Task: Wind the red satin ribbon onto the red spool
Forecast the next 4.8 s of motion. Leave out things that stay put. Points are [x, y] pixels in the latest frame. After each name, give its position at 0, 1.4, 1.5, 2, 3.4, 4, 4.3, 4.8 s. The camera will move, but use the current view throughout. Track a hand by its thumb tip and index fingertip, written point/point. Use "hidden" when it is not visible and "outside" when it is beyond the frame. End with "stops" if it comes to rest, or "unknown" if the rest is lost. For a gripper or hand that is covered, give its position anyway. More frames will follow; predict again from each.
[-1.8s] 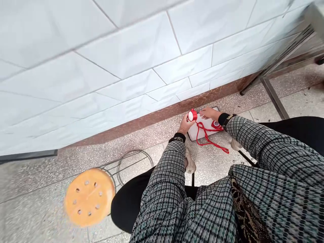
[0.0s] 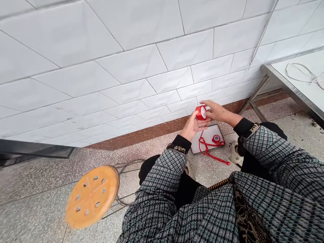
wide red satin ribbon spool with loose tail: [201, 113] [212, 111] [212, 110] [210, 106] [210, 102] [207, 104] [207, 109] [215, 108]
left hand: [199, 109]/[207, 115] [203, 110]/[198, 117] [203, 110]/[198, 117] [205, 111]/[202, 117] [207, 107]/[204, 109] [207, 110]/[205, 105] [207, 113]/[206, 112] [206, 115]/[203, 119]
right hand: [206, 113]/[197, 103] [211, 113]/[209, 108] [212, 113]/[209, 108] [211, 106]/[208, 101] [211, 102]/[211, 102] [205, 103]/[205, 104] [209, 114]/[202, 101] [215, 112]/[213, 105]

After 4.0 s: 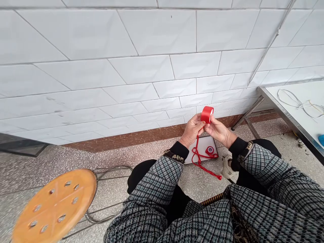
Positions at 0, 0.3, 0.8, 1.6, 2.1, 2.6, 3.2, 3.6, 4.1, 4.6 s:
wide red satin ribbon spool with loose tail: [207, 115] [207, 120] [214, 120] [213, 117] [211, 116] [209, 116] [208, 126] [210, 125] [210, 122] [210, 122]
left hand: [207, 120]/[205, 116] [207, 124]/[205, 123] [206, 125]/[202, 130] [209, 124]/[207, 129] [207, 122]/[205, 120] [209, 123]/[208, 116] [208, 131]/[206, 127] [206, 128]/[201, 128] [206, 127]/[202, 130] [207, 127]/[204, 131]
right hand: [205, 114]/[204, 115] [208, 125]/[203, 112] [213, 124]/[212, 117] [214, 120]/[210, 114] [213, 118]/[205, 114] [209, 118]/[201, 118] [209, 128]/[205, 126] [211, 127]/[210, 122] stops

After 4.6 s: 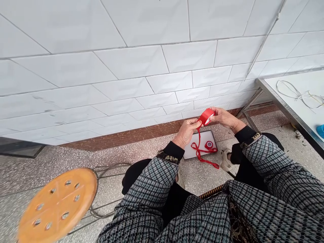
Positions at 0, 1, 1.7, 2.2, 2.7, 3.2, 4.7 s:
left hand: [204, 122]/[201, 126] [202, 121]/[195, 121] [207, 124]/[207, 116] [203, 124]/[202, 122] [204, 125]/[200, 124] [203, 127]/[192, 130] [205, 123]/[202, 130]

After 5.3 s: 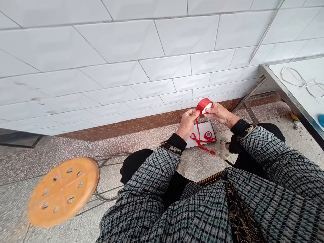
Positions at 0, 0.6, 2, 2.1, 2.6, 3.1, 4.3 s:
wide red satin ribbon spool with loose tail: [205, 107] [203, 109] [205, 112] [206, 113] [212, 100] [227, 71] [256, 54]
left hand: [202, 110]/[197, 114] [201, 112]/[200, 113] [200, 117]/[193, 118] [201, 116]/[192, 117] [206, 102]/[199, 102] [218, 74]/[214, 69] [250, 55]/[233, 79]
right hand: [204, 111]/[203, 106] [202, 112]/[201, 108] [209, 116]/[205, 111] [208, 116]/[205, 111] [210, 106]/[210, 97] unknown

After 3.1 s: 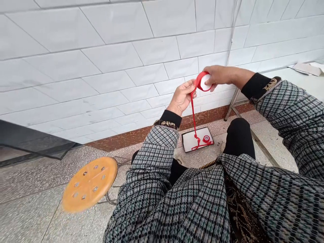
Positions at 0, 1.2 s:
wide red satin ribbon spool with loose tail: [204, 82] [215, 71]
left hand: [199, 84]/[196, 82] [209, 72]/[207, 86]

